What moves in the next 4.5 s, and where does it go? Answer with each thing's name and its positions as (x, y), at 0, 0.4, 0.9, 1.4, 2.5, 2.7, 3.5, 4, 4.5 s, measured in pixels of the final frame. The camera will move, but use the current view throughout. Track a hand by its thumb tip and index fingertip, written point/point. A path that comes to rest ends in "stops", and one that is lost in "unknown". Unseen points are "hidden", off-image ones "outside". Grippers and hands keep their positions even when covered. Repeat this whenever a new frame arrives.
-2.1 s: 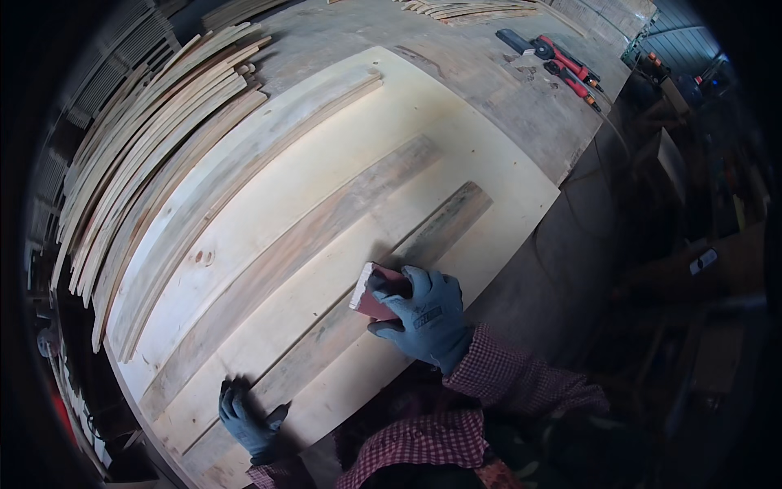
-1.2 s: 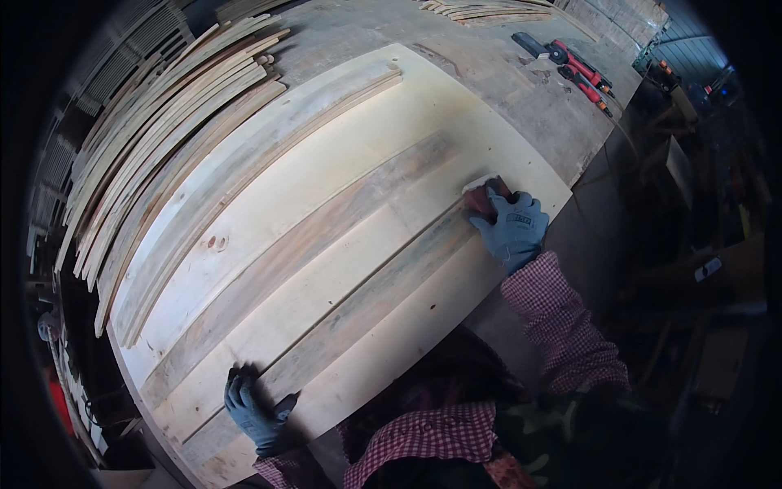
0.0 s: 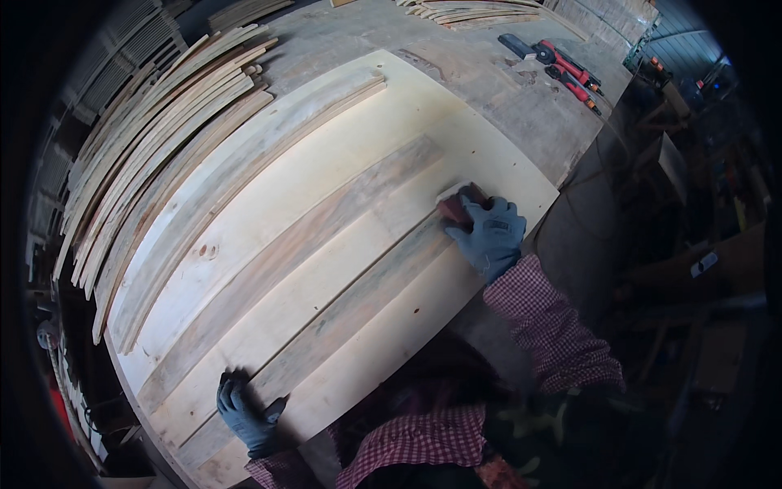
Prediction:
red sandpaper block: (462, 203) (484, 184) (461, 193) (394, 288) (458, 204) (412, 241) (460, 208) (477, 144) (354, 286)
left hand: (284, 394)/(240, 376) (284, 395)/(241, 376) (282, 397)/(238, 379) (283, 399)/(238, 380) (285, 396)/(240, 377) (283, 398)/(239, 379) (264, 410)/(225, 380) (268, 390)/(236, 368) (265, 384)/(246, 377)
right hand: (447, 229)/(463, 195) (473, 202)/(494, 177) (452, 215)/(468, 183) (394, 322)/(394, 281) (445, 230)/(456, 198) (410, 272)/(416, 234) (449, 234)/(463, 203) (468, 156)/(484, 128) (359, 324)/(348, 277)

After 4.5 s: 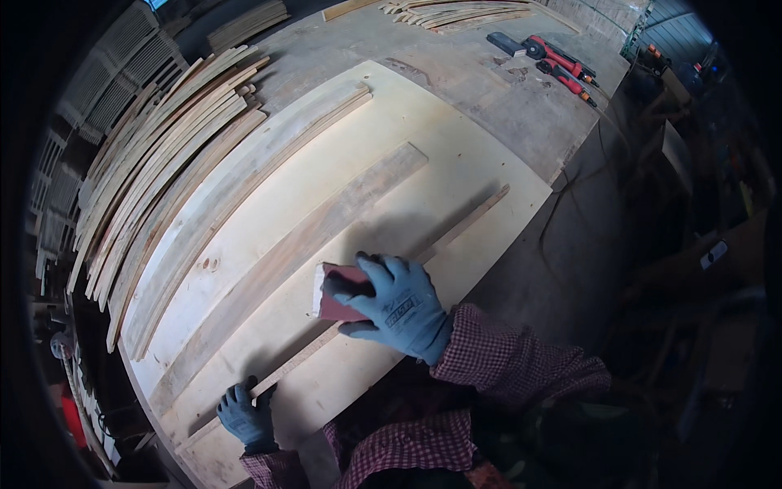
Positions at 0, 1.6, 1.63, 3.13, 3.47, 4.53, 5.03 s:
red sandpaper block: (345, 292) (500, 181) (476, 192) (371, 228) (409, 190) (415, 176) (292, 309)
long grey-streaked wooden slat: (357, 313) (367, 287) (365, 286) (349, 285) (333, 296) (352, 262) (342, 261)
left hand: (268, 386)/(250, 379) (284, 356)/(263, 342) (283, 357)/(262, 343) (278, 356)/(258, 347) (303, 337)/(266, 298) (253, 381)/(236, 369) (253, 380)/(234, 370)
right hand: (351, 328)/(338, 284) (484, 197)/(508, 165) (458, 216)/(480, 180) (381, 257)/(374, 216) (403, 220)/(410, 177) (405, 205)/(416, 165) (315, 329)/(287, 297)

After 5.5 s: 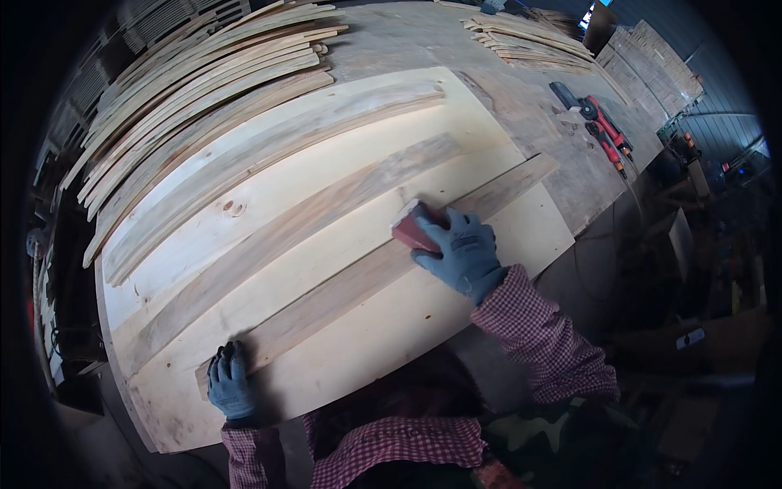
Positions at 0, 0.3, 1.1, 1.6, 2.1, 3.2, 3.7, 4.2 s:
red sandpaper block: (419, 226) (402, 241) (270, 330) (418, 197) (485, 175) (271, 284) (290, 292) (339, 260)
long grey-streaked wooden slat: (381, 269) (386, 264) (376, 264) (350, 265) (364, 257) (361, 258) (333, 274) (351, 259)
left hand: (237, 361)/(235, 340) (230, 366)/(227, 343) (238, 366)/(233, 336) (249, 342)/(237, 324) (247, 343)/(234, 326) (254, 341)/(236, 319) (310, 313)/(294, 262) (382, 282)/(387, 229)
right hand: (425, 257)/(429, 214) (410, 273)/(406, 228) (296, 356)/(268, 315) (407, 225)/(423, 181) (467, 197)/(485, 163) (287, 312)/(267, 264) (322, 326)/(291, 244) (413, 236)/(412, 214)

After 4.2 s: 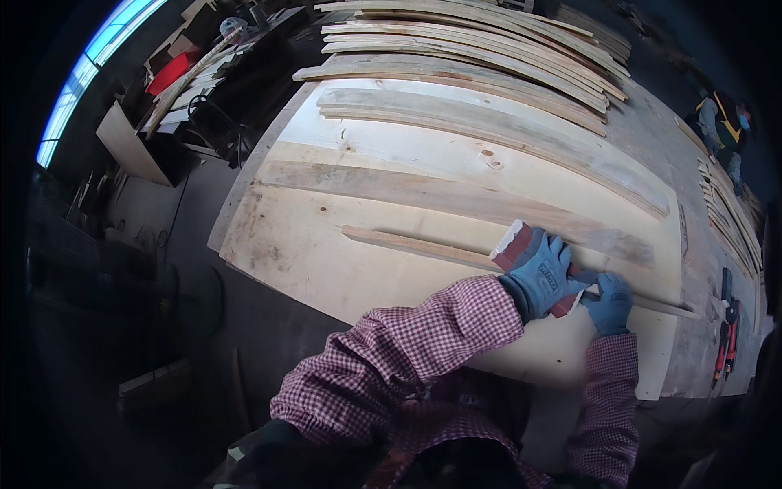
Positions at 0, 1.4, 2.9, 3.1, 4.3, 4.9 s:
red sandpaper block: (535, 265) (383, 235) (272, 196) (409, 251) (296, 233) (334, 247)
long grey-streaked wooden slat: (525, 271) (507, 272) (448, 262) (462, 273) (452, 270) (453, 271)
left hand: (549, 307)/(584, 276) (436, 244)/(421, 190) (320, 192)/(293, 168) (454, 262)/(443, 212) (349, 232)/(323, 194) (381, 248)/(360, 207)
right hand: (579, 296)/(592, 280) (573, 295)/(587, 282) (539, 310)/(548, 281) (545, 318)/(549, 281) stops

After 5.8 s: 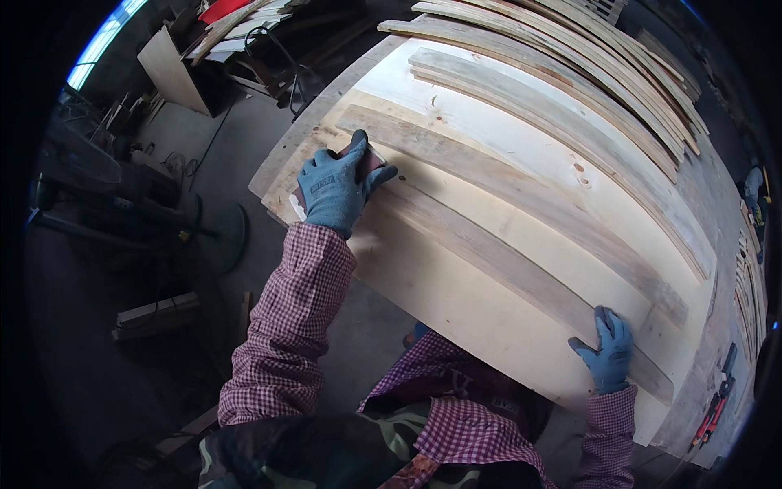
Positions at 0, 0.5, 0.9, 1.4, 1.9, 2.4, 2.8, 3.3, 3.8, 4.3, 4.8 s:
red sandpaper block: (342, 181) (484, 309) (343, 211) (350, 225) (331, 190) (340, 190) (340, 189) (446, 239) (346, 156) (349, 161) (341, 160)
long grey-streaked wooden slat: (503, 262) (509, 267) (499, 268) (499, 269) (487, 257) (482, 255) (480, 251) (511, 280) (492, 264) stops
left hand: (389, 176)/(361, 137) (521, 327)/(528, 282) (390, 209)/(366, 171) (396, 228)/(375, 185) (376, 191)/(356, 149) (377, 189)/(357, 149) (379, 188)/(360, 148) (492, 245)/(480, 195) (388, 159)/(361, 130) (389, 162)/(358, 132) (378, 159)/(345, 134)
right hand: (576, 342)/(598, 310) (585, 339)/(595, 313) (584, 336)/(592, 310) (585, 336)/(593, 311) (543, 302)/(546, 274) (432, 253)/(436, 237) (455, 203)/(468, 172) (545, 318)/(570, 271) (535, 321)/(562, 273) stops

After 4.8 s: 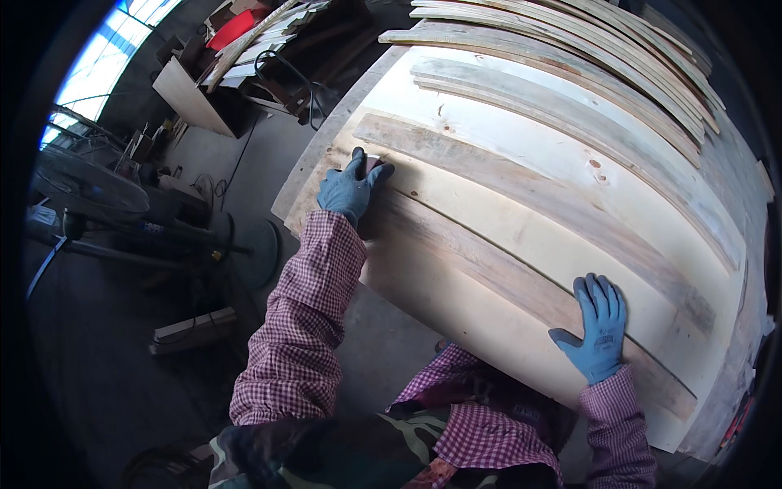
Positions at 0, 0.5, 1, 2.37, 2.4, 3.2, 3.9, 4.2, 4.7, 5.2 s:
red sandpaper block: (357, 180) (359, 207) (383, 234) (331, 181) (332, 185) (404, 190) (386, 207) (339, 179) (525, 299) (465, 237)
long grey-streaked wooden slat: (511, 274) (509, 279) (523, 279) (509, 299) (508, 300) (526, 285) (517, 304) (510, 301) (513, 296) (531, 293)
left hand: (392, 175)/(358, 153) (401, 208)/(368, 173) (420, 240)/(390, 197) (370, 180)/(335, 157) (376, 187)/(341, 160) (437, 218)/(414, 177) (399, 235)/(397, 181) (350, 199)/(345, 160) (516, 327)/(544, 302) (473, 267)/(475, 231)
right hand: (554, 329)/(581, 281) (553, 332)/(581, 284) (555, 329)/(582, 281) (573, 351)/(587, 340) (574, 352)/(587, 342) (575, 344)/(596, 324) (571, 352)/(587, 338) (584, 363)/(601, 343) (587, 365)/(602, 351) (589, 356)/(611, 337)

